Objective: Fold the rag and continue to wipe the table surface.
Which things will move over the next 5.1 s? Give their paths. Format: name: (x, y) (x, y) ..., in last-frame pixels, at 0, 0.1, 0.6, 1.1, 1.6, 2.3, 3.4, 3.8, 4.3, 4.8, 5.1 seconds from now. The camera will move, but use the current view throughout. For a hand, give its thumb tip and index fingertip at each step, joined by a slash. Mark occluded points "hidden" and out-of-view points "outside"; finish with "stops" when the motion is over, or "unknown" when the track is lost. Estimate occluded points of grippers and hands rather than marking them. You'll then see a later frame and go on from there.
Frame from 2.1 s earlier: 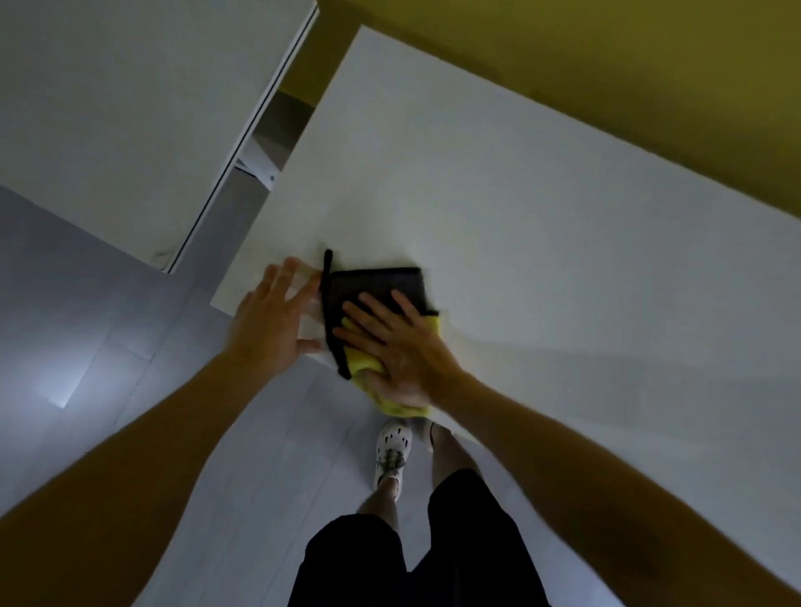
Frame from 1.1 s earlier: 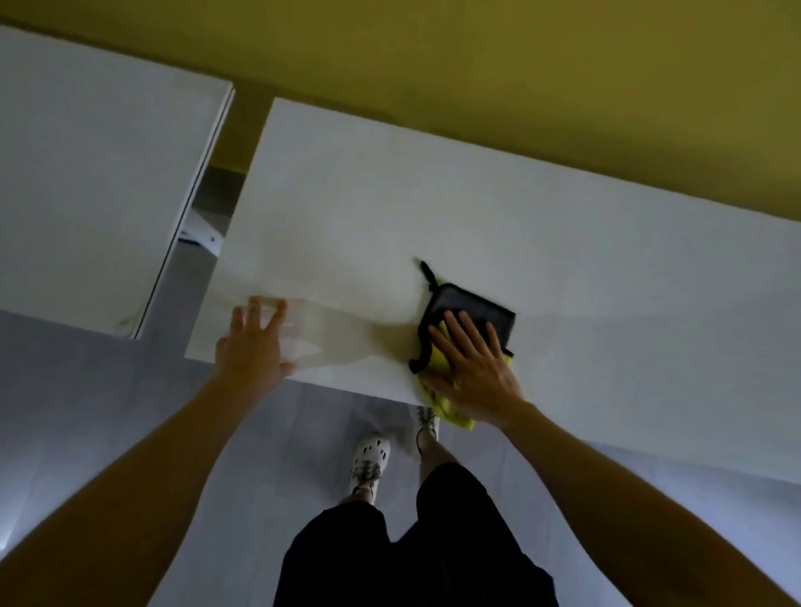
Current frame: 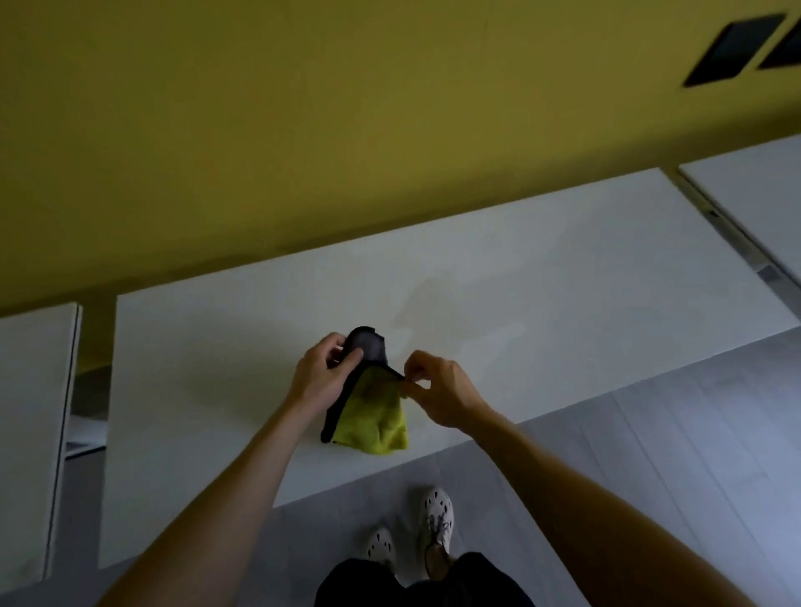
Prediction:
yellow and dark grey rag: (368, 398) (387, 372) (445, 306) (461, 298) (444, 279) (442, 332) (507, 385) (579, 326) (523, 331) (515, 308) (499, 306)
left hand: (362, 351)/(352, 357) (370, 334)/(366, 328) (429, 254)/(436, 274) (456, 281)/(457, 258) (384, 270)/(389, 254) (381, 352)/(389, 337) (436, 388)/(425, 303) (438, 388)/(428, 304) (438, 292)/(438, 268) (432, 285)/(439, 264) (431, 288)/(438, 265)
right hand: (398, 385)/(406, 380) (403, 361)/(404, 347) (453, 265)/(450, 263) (464, 267)/(469, 211) (495, 266)/(500, 260) (468, 351)/(466, 342) (474, 395)/(469, 354) (543, 308)/(564, 287) (496, 318)/(512, 287) (497, 303)/(501, 274) (476, 299)/(488, 270)

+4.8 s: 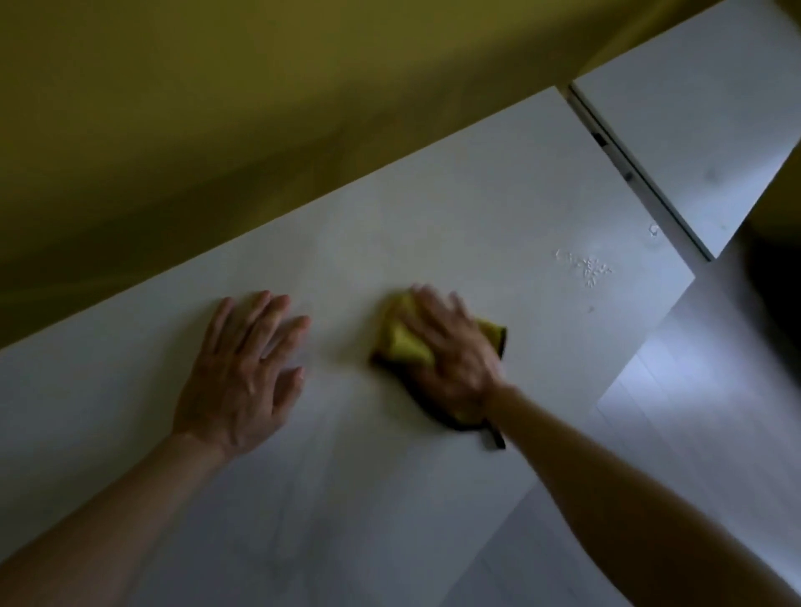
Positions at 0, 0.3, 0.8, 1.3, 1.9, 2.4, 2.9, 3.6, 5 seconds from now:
yellow and dark grey rag: (439, 359) (419, 369) (416, 228) (451, 195) (478, 203) (509, 273) (534, 346) (538, 393) (532, 323)
left hand: (300, 363)/(301, 313) (298, 365)/(299, 315) (298, 364)/(289, 309) (294, 366)/(285, 309) (294, 365)/(286, 312) (295, 361)/(287, 307) (299, 366)/(295, 309) (313, 373)/(297, 320) (466, 288)/(462, 255)
right hand: (411, 353)/(405, 303) (380, 363)/(388, 306) (373, 213)/(392, 171) (414, 183)/(437, 148) (447, 191)/(474, 150) (486, 262)/(483, 219) (497, 325)/(513, 295) (504, 366)/(532, 335) (506, 328)/(503, 284)

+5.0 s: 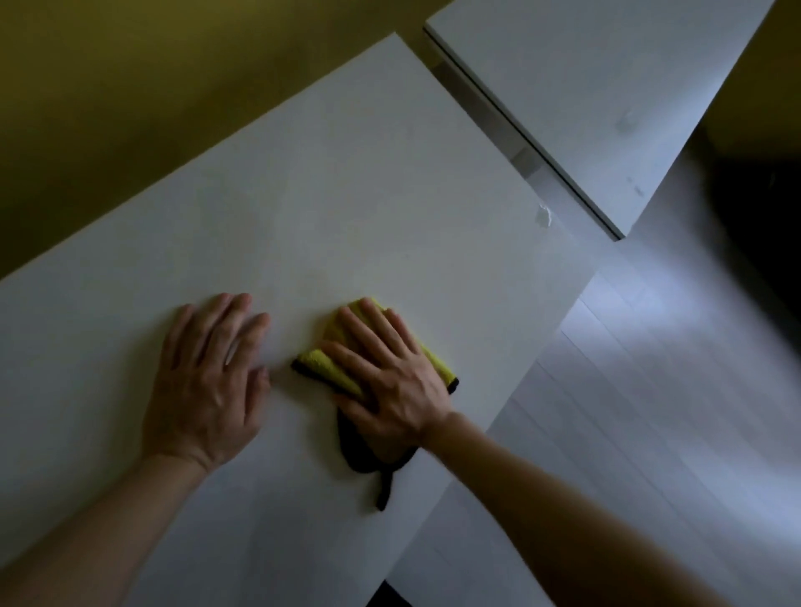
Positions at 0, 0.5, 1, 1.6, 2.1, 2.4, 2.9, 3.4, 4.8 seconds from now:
yellow and dark grey rag: (373, 380) (393, 339) (362, 325) (377, 257) (319, 204) (229, 235) (248, 223) (296, 181) (434, 264)
left hand: (264, 360)/(260, 311) (264, 357)/(261, 310) (261, 357)/(248, 314) (183, 315)/(136, 269) (166, 311)/(96, 268) (164, 312)/(93, 273) (165, 311)/(94, 271) (162, 309)/(93, 271) (339, 203)/(305, 158)
right hand: (340, 393)/(331, 335) (365, 360)/(331, 320) (336, 348)/(299, 304) (338, 265)/(335, 207) (281, 222)/(255, 167) (173, 245)/(155, 193) (184, 234)/(180, 173) (245, 183)/(259, 130) (399, 265)/(402, 211)

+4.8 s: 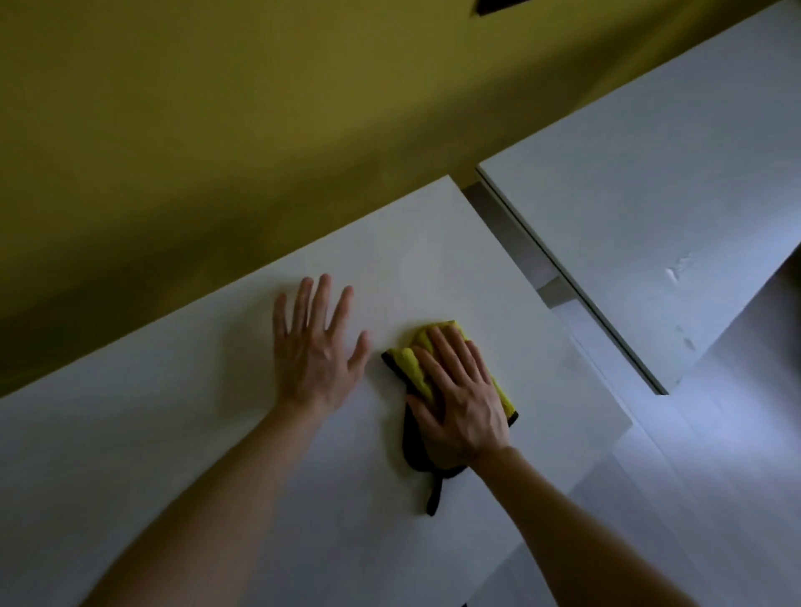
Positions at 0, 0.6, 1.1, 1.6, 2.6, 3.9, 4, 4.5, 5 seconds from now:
yellow and dark grey rag: (448, 397) (460, 264) (439, 240) (454, 255) (574, 403) (501, 461) (511, 446) (487, 280) (521, 324)
left hand: (365, 328)/(344, 283) (388, 315)/(363, 272) (389, 312)/(362, 270) (392, 312)/(363, 271) (444, 411)/(452, 370) (427, 398)/(430, 354) (427, 400)/(426, 351) (428, 403)/(424, 355) (442, 289)/(420, 252)
right hand: (414, 390)/(425, 338) (434, 248)/(453, 217) (414, 231)/(424, 197) (421, 247)/(428, 211) (549, 382)/(576, 351) (465, 456)/(483, 406) (474, 438)/(487, 389) (457, 271)/(468, 236) (486, 314)/(519, 272)

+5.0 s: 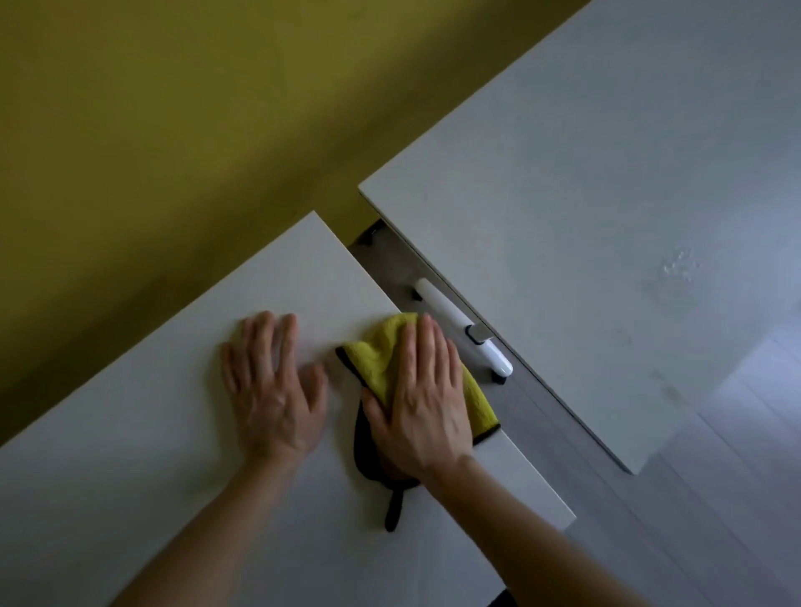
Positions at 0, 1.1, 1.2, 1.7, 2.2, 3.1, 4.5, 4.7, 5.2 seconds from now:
yellow and dark grey rag: (413, 394) (352, 309) (394, 359) (339, 294) (382, 343) (439, 398) (480, 586) (529, 535) (530, 528)
left hand: (314, 359)/(283, 316) (306, 361)/(280, 324) (305, 362)/(281, 322) (304, 357)/(278, 320) (307, 354)/(283, 315) (365, 569)/(371, 512) stops
right hand: (365, 387)/(412, 322) (323, 269)/(344, 235) (361, 320)/(382, 278) (313, 257)/(337, 220) (351, 306)/(372, 275) (411, 369)/(434, 346) (470, 575)/(537, 565) (520, 538)/(579, 523) (524, 530)/(587, 516)

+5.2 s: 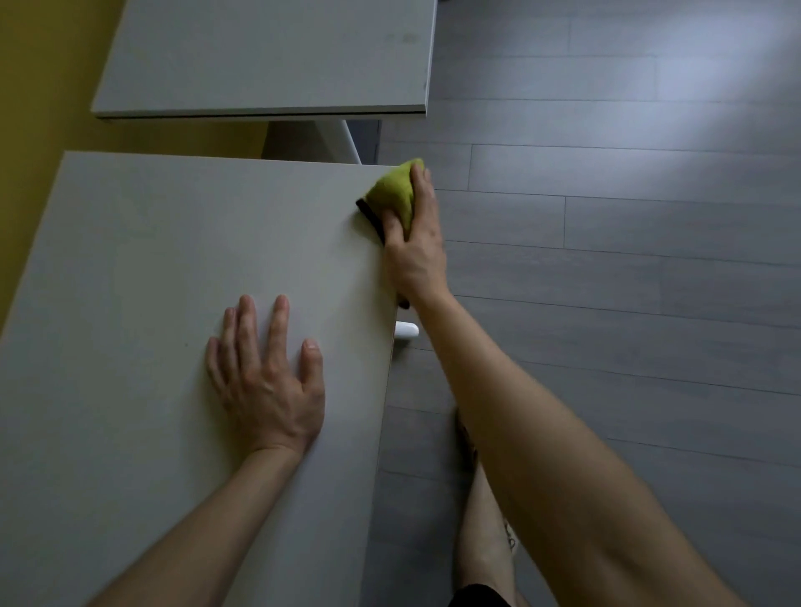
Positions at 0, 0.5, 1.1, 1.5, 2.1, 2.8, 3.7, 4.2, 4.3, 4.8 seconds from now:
yellow and dark grey rag: (396, 210) (369, 394) (356, 520) (368, 406) outside (349, 580) (350, 547) outside outside outside
left hand: (304, 340)/(273, 298) (305, 336)/(273, 298) (305, 338)/(284, 302) (293, 536)/(296, 490) outside/(285, 562) outside/(282, 567) outside/(276, 562) outside outside outside
right hand: (388, 212)/(418, 162) (354, 399)/(397, 335) (342, 537)/(382, 463) (355, 424)/(394, 358) outside/(369, 561) (337, 600)/(366, 521) (339, 568)/(375, 499) outside outside outside

